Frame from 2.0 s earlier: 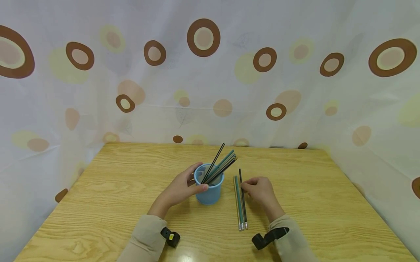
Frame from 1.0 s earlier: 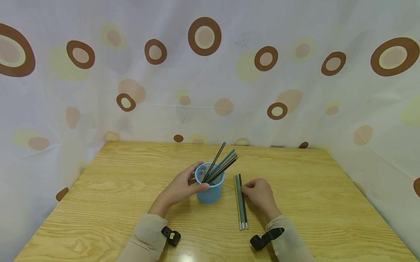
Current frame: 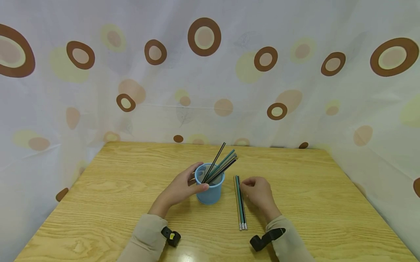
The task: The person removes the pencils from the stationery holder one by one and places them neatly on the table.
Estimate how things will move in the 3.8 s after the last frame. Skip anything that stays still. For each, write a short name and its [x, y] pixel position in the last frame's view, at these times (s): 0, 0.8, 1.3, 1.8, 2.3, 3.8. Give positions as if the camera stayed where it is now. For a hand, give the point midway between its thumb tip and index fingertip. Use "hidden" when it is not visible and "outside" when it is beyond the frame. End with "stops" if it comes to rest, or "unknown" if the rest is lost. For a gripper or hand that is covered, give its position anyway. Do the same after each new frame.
right hand: [244, 183] [240, 174] [236, 172] [232, 171] stops

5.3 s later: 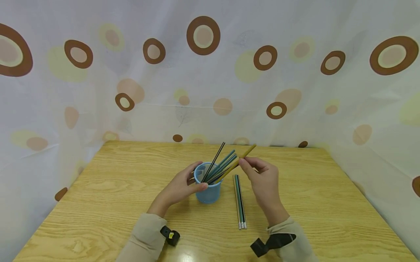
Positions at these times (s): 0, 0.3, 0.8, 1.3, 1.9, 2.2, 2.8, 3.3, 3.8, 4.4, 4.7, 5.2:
yellow pencil: [234, 163] [240, 161] [246, 159] [247, 163] [249, 168] [248, 174] [246, 186] [245, 189] [246, 193] [245, 199] stops
right hand: [243, 159] [247, 156] [252, 154] [253, 154] [255, 156] [253, 159] [248, 168] [248, 172] [248, 177] [247, 182] stops

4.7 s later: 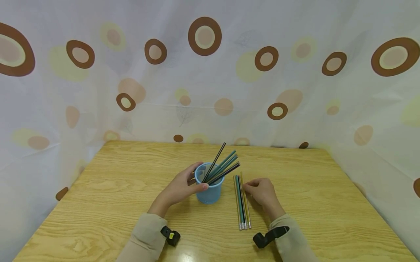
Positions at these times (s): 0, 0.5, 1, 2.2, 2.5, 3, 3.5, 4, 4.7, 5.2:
right hand: [247, 184] [247, 186] [246, 186] [245, 178] [243, 177] [239, 175] [235, 174] [232, 175] [228, 176] [231, 172]

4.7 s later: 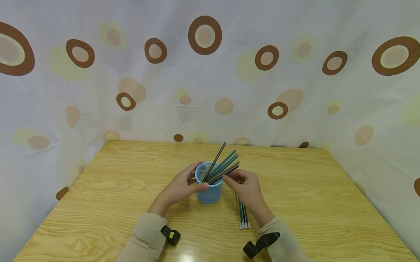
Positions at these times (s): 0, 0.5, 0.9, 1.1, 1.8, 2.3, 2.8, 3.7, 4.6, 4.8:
dark blue striped pencil: [224, 175] [225, 173] [228, 170] [231, 168] [242, 161] [249, 159] [248, 164] [250, 179] [250, 187] [250, 190]
right hand: [228, 175] [232, 171] [234, 168] [237, 166] [249, 159] [255, 156] [253, 157] [253, 164] [252, 172] [251, 174]

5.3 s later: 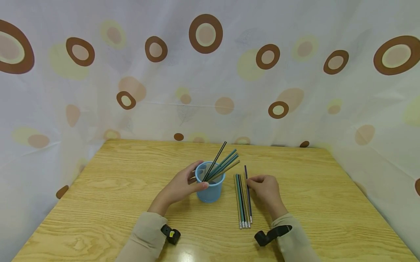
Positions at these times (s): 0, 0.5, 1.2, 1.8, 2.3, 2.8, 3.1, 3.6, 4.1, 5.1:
dark blue striped pencil: [248, 194] [247, 199] [248, 201] stops
right hand: [251, 179] [249, 183] [249, 186] [249, 184] [247, 181] [243, 175] [239, 173] [233, 171] [230, 172] [230, 172]

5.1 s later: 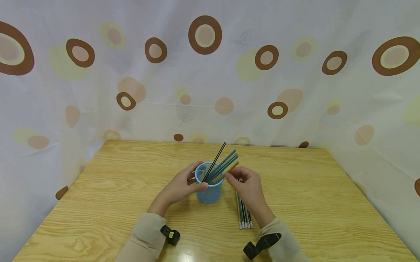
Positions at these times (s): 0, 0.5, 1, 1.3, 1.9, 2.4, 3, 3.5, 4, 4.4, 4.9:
golden brown pencil: [224, 172] [228, 170] [232, 168] [235, 166] [242, 162] [247, 159] [247, 170] [247, 179] [248, 186] [249, 189] [249, 194]
right hand: [230, 173] [235, 169] [239, 165] [242, 163] [249, 158] [256, 156] [253, 157] [250, 163] [250, 169] [251, 172] [251, 177]

